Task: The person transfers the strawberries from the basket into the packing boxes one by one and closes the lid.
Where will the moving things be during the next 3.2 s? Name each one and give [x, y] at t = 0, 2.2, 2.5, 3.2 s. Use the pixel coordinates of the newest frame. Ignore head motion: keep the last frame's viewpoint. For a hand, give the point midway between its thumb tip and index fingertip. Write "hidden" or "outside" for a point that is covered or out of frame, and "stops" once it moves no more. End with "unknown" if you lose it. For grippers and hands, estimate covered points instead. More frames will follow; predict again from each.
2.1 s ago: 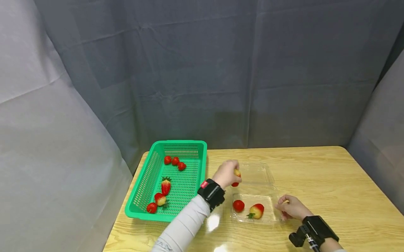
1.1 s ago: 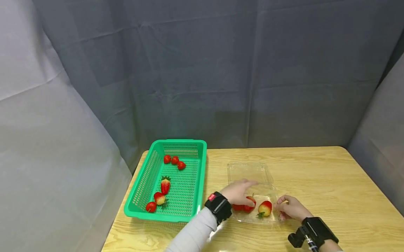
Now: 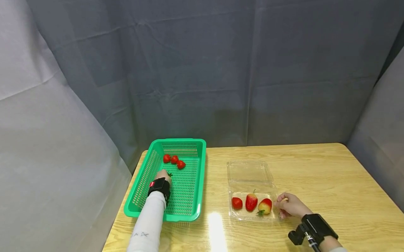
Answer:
plump red and yellow strawberry: hidden hidden [165, 206] [168, 197]

